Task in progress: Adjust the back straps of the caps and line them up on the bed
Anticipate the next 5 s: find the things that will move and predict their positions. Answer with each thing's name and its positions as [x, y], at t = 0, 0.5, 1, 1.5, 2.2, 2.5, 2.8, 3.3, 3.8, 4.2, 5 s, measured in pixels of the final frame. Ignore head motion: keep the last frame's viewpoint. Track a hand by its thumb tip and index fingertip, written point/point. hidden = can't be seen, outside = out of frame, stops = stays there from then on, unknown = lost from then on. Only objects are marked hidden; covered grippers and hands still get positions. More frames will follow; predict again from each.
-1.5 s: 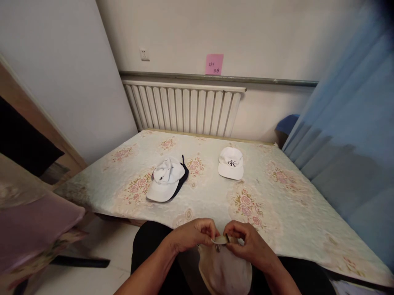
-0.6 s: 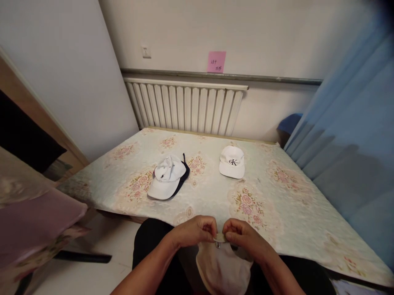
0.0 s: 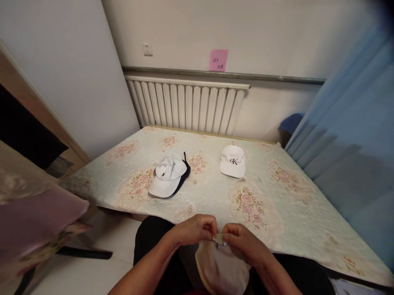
beige baseball cap: [222, 267] [221, 267] [220, 267] [220, 262] [217, 265] [218, 264] [219, 261] [214, 266] [215, 265] [212, 247] [211, 211]
left hand: [214, 241]/[215, 238] [216, 242]/[216, 238] [216, 245]/[218, 232] [217, 235]/[215, 226] [222, 237]/[219, 229] [220, 238]/[218, 229] [223, 236]/[217, 228] [223, 241]/[217, 242] [217, 239]/[216, 237] [210, 219]/[207, 221] [211, 198]/[212, 202]
right hand: [221, 235]/[227, 241] [219, 237]/[227, 246] [223, 235]/[228, 245] [222, 234]/[217, 227] [223, 239]/[226, 237] [223, 232]/[226, 232] [224, 229]/[227, 231] [221, 232]/[224, 233] [221, 233]/[223, 232] [226, 218]/[227, 219] [219, 214]/[219, 217]

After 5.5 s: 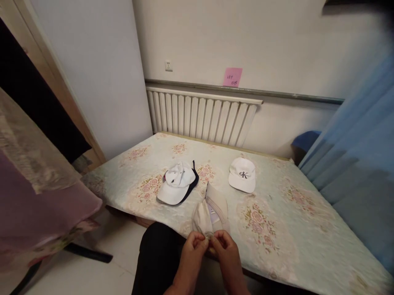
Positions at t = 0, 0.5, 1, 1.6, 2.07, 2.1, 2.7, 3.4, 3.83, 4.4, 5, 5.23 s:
beige baseball cap: [211, 215] [208, 216] [209, 212] [231, 240] [231, 242] [231, 242] [231, 237] [231, 232] stops
left hand: [208, 240]/[206, 243] [210, 245]/[206, 244] [212, 235]/[211, 231] [228, 218]/[235, 216] [226, 226]/[230, 223] [226, 226]/[229, 223] [225, 226]/[229, 224] [227, 223]/[228, 218] [228, 225]/[229, 220] [227, 225]/[227, 220] stops
right hand: [211, 236]/[213, 241] [211, 224]/[213, 235] [212, 213]/[215, 220] [237, 209]/[238, 216] [232, 210]/[236, 216] [232, 210]/[237, 216] [235, 214]/[241, 223] [234, 221]/[239, 222] [234, 224]/[241, 226] [233, 223]/[239, 227] [233, 225]/[242, 234] [233, 225]/[238, 224]

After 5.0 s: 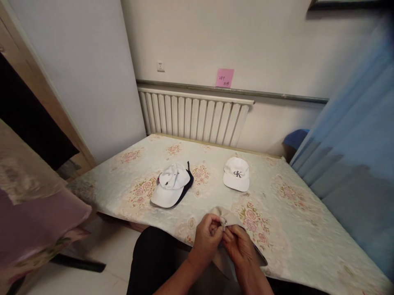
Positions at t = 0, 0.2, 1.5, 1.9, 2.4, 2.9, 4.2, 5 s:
left hand: [220, 228]/[222, 223] [219, 228]/[220, 223] [221, 225]/[220, 229] [219, 229]/[218, 228] [218, 230]/[216, 229] [217, 235]/[216, 231] [219, 232]/[214, 229] [215, 234]/[218, 233]
right hand: [227, 226]/[236, 235] [226, 226]/[231, 225] [224, 228]/[227, 234] [223, 231]/[226, 237] [221, 234]/[224, 237] [221, 236]/[221, 235] [221, 236]/[223, 237] [221, 234]/[224, 238]

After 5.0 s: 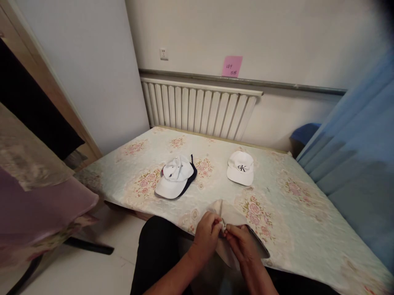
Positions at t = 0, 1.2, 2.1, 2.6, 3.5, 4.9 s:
beige baseball cap: [226, 225] [226, 223] [226, 223] [227, 219] [229, 216] [227, 222]
left hand: [218, 225]/[222, 225] [218, 229]/[221, 228] [215, 229]/[220, 229] [218, 222]/[222, 219] [217, 218]/[222, 220] [210, 212]/[209, 200]
right hand: [225, 226]/[228, 229] [224, 227]/[224, 223] [221, 227]/[222, 224] [224, 221]/[228, 224] [226, 218]/[224, 221] [246, 213]/[248, 211]

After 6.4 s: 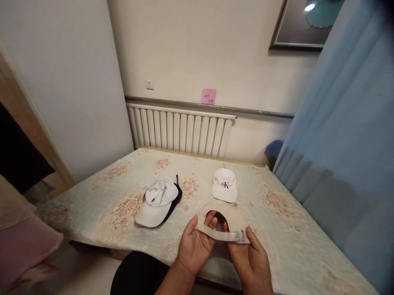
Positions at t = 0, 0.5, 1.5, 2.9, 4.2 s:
beige baseball cap: [225, 225] [224, 225] [225, 221] [222, 226] [203, 230]
left hand: [199, 217]/[210, 211] [194, 213]/[202, 205] [197, 216]/[209, 209] [204, 203]/[213, 202] [199, 217]/[204, 214]
right hand: [247, 223]/[243, 213] [249, 225]/[243, 213] [244, 225]/[240, 214] [232, 250]/[230, 250] [223, 245]/[220, 240]

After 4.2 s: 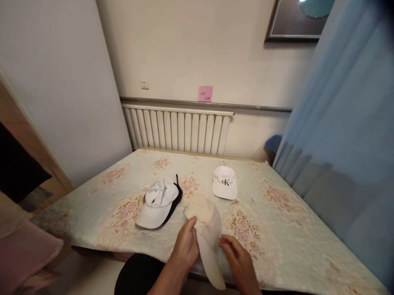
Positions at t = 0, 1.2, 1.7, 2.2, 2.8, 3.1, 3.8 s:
beige baseball cap: [204, 229] [211, 245] [207, 237] [207, 200] [199, 173] [200, 179] [201, 181]
left hand: [200, 217]/[205, 213] [188, 222]/[202, 219] [182, 217]/[193, 210] [180, 202]/[191, 198] [186, 201]/[188, 199] [186, 202]/[190, 202] [187, 202]/[191, 203]
right hand: [225, 244]/[222, 239] [236, 249]/[223, 245] unknown

